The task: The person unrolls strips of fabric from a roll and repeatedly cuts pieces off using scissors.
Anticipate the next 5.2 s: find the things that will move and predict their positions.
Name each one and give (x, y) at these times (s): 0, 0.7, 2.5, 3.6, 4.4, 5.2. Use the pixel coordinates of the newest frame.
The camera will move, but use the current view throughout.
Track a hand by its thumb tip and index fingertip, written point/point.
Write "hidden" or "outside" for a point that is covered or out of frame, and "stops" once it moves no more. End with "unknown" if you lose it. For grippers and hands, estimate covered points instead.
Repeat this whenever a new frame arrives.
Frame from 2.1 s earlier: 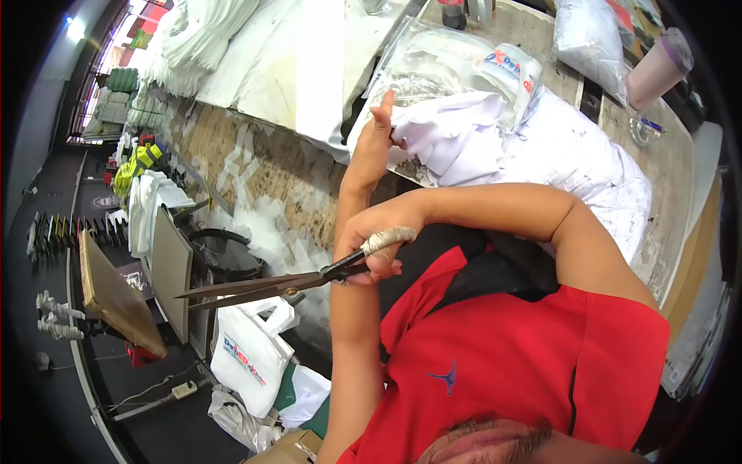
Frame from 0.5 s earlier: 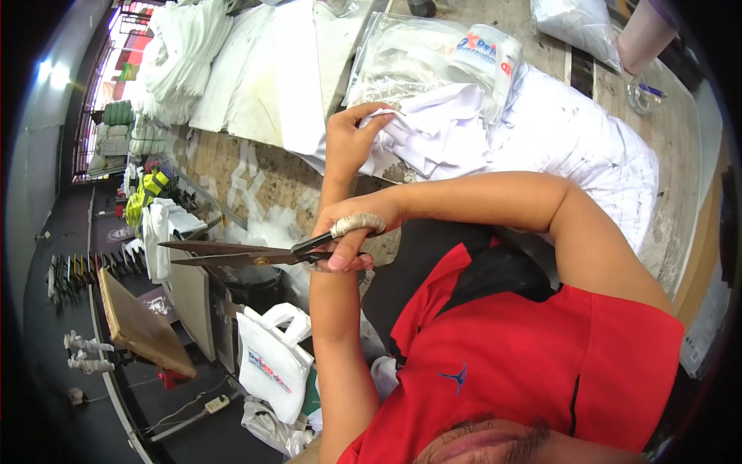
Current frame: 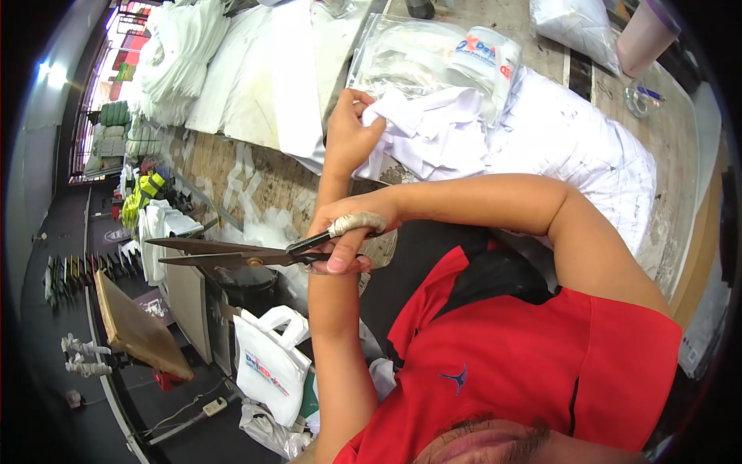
large scissors with wrapped handle: (269, 258) (278, 233) (308, 206) (297, 233) (290, 232) (298, 246)
long white fabric strip on roll: (297, 79) (295, 105) (311, 214) (281, 172) (286, 116) (291, 133)
left hand: (385, 113)/(370, 88) (344, 220)/(337, 214) (264, 258)/(257, 256) (244, 233)/(248, 226) (213, 234)/(218, 234) (270, 279)/(278, 279)
right hand: (336, 275)/(341, 269) (318, 248)/(335, 244) (313, 221)/(334, 219) (304, 235)/(332, 250) (308, 226)/(328, 247) (314, 232)/(335, 251)

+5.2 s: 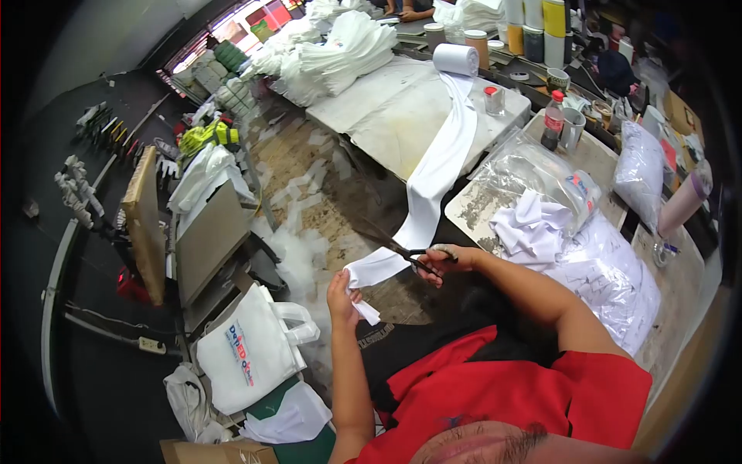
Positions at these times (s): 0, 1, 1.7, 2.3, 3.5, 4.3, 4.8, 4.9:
large scissors with wrapped handle: (401, 252) (407, 298) (406, 299) (407, 293) (408, 296) (415, 286) (434, 296) (429, 290)
long white fabric strip on roll: (438, 172) (409, 218) (415, 216) (416, 199) (416, 199) (443, 171) (470, 151) (461, 156)
small white fabric offcut: hidden hidden hidden (382, 298) (376, 284) hidden hidden hidden
left hand: (344, 267)/(351, 272) (351, 285)/(349, 277) (379, 300)/(366, 281) (380, 290)/(379, 281) (362, 275)/(380, 290) (413, 245)/(420, 253) (462, 195)/(475, 201) (437, 207)/(442, 211)
right hand: (426, 247)/(425, 273) (428, 299)/(439, 310) (424, 299)/(434, 313) (426, 294)/(433, 313) (426, 289)/(430, 315) (458, 282)/(447, 308) (494, 278)/(472, 315) (483, 275)/(461, 312)

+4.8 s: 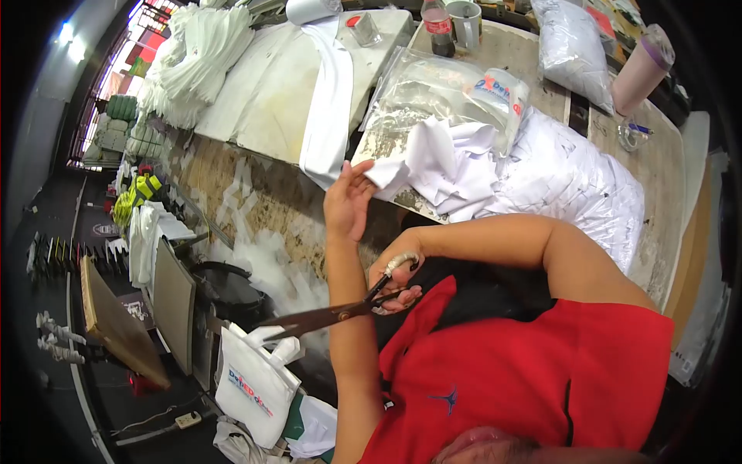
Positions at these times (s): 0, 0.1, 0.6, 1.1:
large scissors with wrapped handle: (345, 311) (339, 304) (325, 281) (334, 293)
long white fabric strip on roll: (328, 114) (324, 122) (301, 183) (276, 240)
left hand: (345, 165)/(366, 163) (327, 189)/(335, 189) (274, 291)/(267, 284) (290, 332)/(288, 326)
right hand: (405, 268)/(405, 305) (390, 269)/(393, 305) (352, 270)/(368, 297) (356, 296)/(375, 305)

